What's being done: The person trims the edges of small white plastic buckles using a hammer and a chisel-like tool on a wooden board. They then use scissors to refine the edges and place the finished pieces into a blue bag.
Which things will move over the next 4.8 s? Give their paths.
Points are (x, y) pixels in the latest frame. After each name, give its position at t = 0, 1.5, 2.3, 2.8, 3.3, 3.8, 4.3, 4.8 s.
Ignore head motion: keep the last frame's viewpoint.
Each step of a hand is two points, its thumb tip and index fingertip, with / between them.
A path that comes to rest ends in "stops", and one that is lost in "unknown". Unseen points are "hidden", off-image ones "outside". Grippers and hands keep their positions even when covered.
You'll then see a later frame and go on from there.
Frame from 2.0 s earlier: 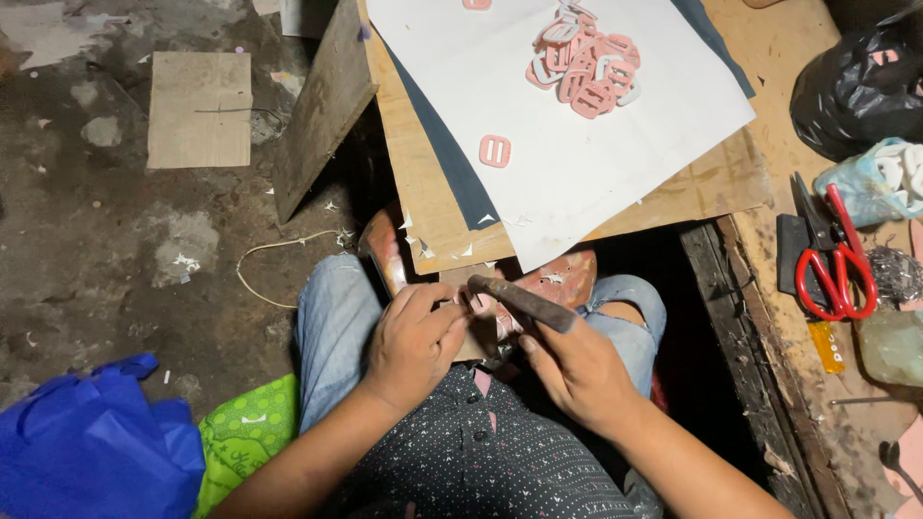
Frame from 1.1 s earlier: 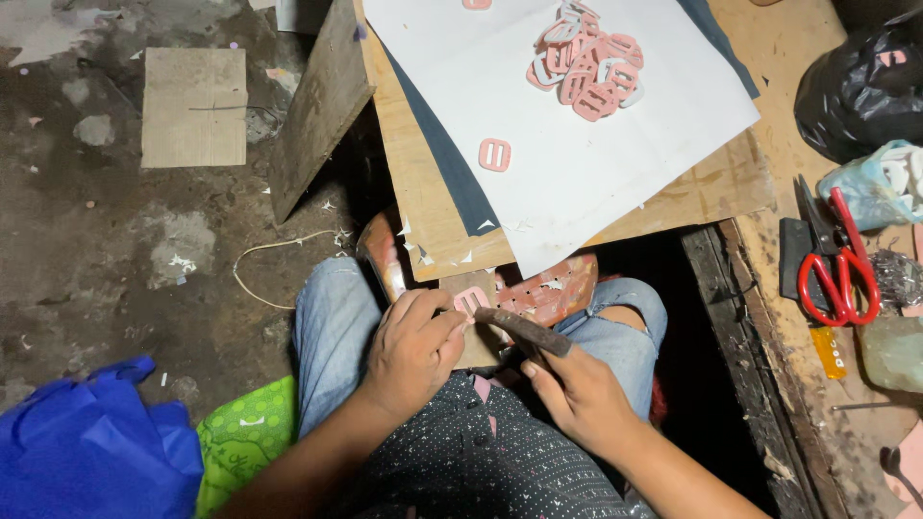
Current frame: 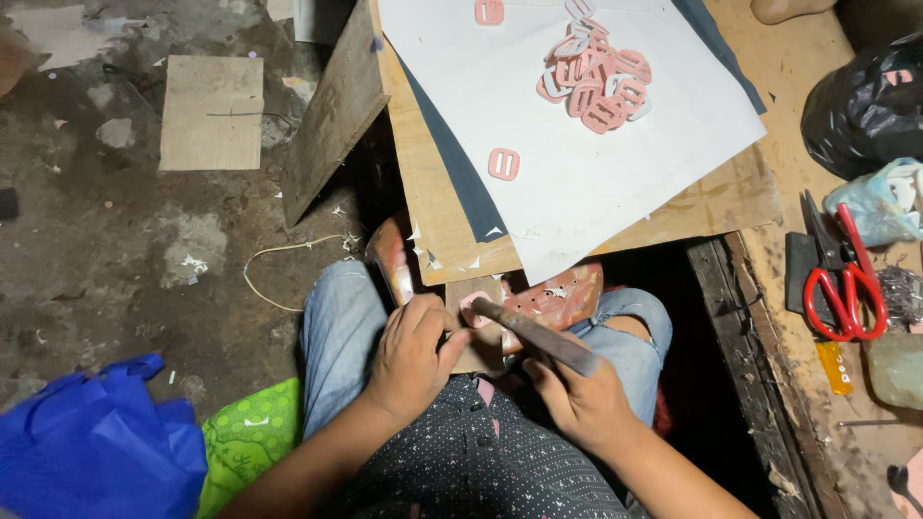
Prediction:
hammer with wooden handle: (534, 339) (571, 226) (569, 224) (573, 222) (570, 246) (524, 323) (522, 341) (540, 327)
pink plastic buckle: (475, 307) (512, 148) (525, 166) stops
pink plastic buckle: hidden hidden (522, 93) (521, 198) (478, 306) (484, 310) (475, 301) (477, 305)
left hand: (465, 336)/(448, 324) (505, 161)/(502, 133) (519, 104)/(513, 106) (501, 214)/(508, 195) (459, 329)/(466, 310) (461, 327)/(460, 321) stops
right hand: (534, 368)/(526, 333) (574, 262)/(590, 224) (566, 262)/(579, 231) (573, 257)/(590, 224) (568, 284)/(576, 246) (527, 355)/(519, 330) (531, 376)/(533, 336) (550, 365)/(541, 331)

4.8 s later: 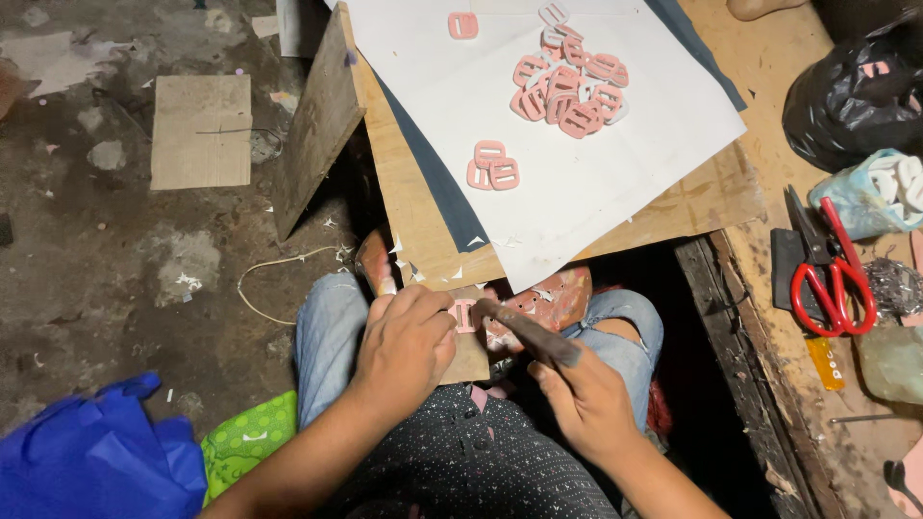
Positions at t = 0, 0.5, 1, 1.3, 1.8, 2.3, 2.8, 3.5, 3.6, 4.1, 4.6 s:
hammer with wooden handle: (528, 334) (506, 324) (502, 340) (509, 369) (509, 375) (535, 341) (587, 301) (601, 330) stops
pink plastic buckle: (464, 314) (468, 317) (463, 313) (465, 317) (485, 321) (505, 325) (505, 325) (494, 324) (498, 327) (515, 156) (515, 156)
left hand: (451, 339)/(451, 329) (451, 337)/(450, 328) (437, 338)/(436, 326) (446, 341)/(453, 315) (461, 341)/(481, 315) (453, 353)/(467, 327) (451, 394)/(456, 343) (452, 360)/(462, 346) (454, 354)/(463, 341) (452, 378)/(458, 343) (452, 368)/(456, 359)
right hand: (541, 371)/(531, 338) (519, 358)/(509, 323) (516, 375)/(510, 344) (527, 399)/(517, 359) (526, 409)/(517, 369) (543, 384)/(549, 345) (589, 340)/(607, 307) (493, 343)/(497, 314) (499, 332)/(508, 326) (583, 156)/(601, 140) (583, 166)/(595, 152)

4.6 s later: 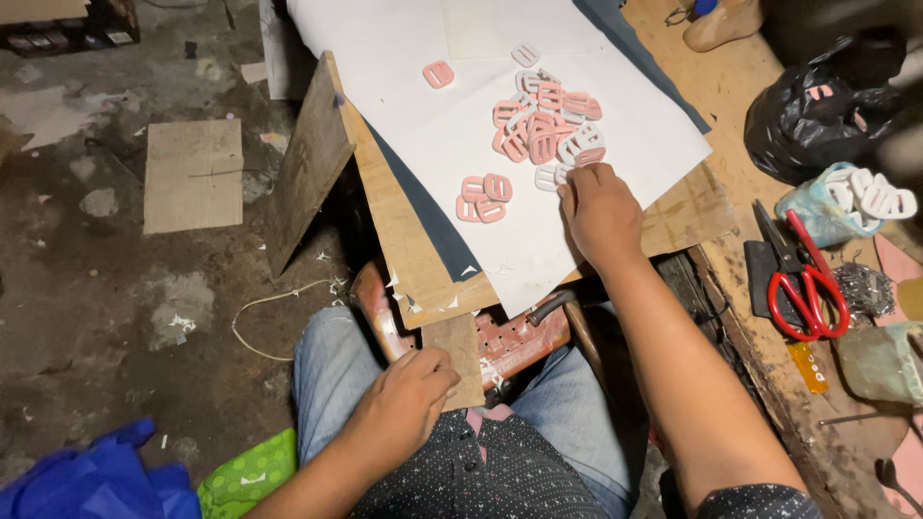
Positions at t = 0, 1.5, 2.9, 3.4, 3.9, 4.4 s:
hammer with wooden handle: (574, 320) (476, 374) (632, 178) (666, 226) (666, 226) (638, 200)
pink plastic buckle: (565, 176) (448, 350) (461, 213) stops
pink plastic buckle: (590, 156) (590, 156) (590, 156) (589, 148) (462, 348) (449, 349)
left hand: (450, 392)/(454, 383) (436, 374)/(433, 347) (448, 382)/(442, 359) (449, 379)/(446, 362) (451, 380)/(441, 338) (445, 367)/(448, 355)
right hand: (563, 190)/(573, 177) (494, 398)/(487, 373) (618, 200)/(651, 186) (582, 168)/(600, 154) (465, 351)/(472, 341) (624, 240)/(651, 211)

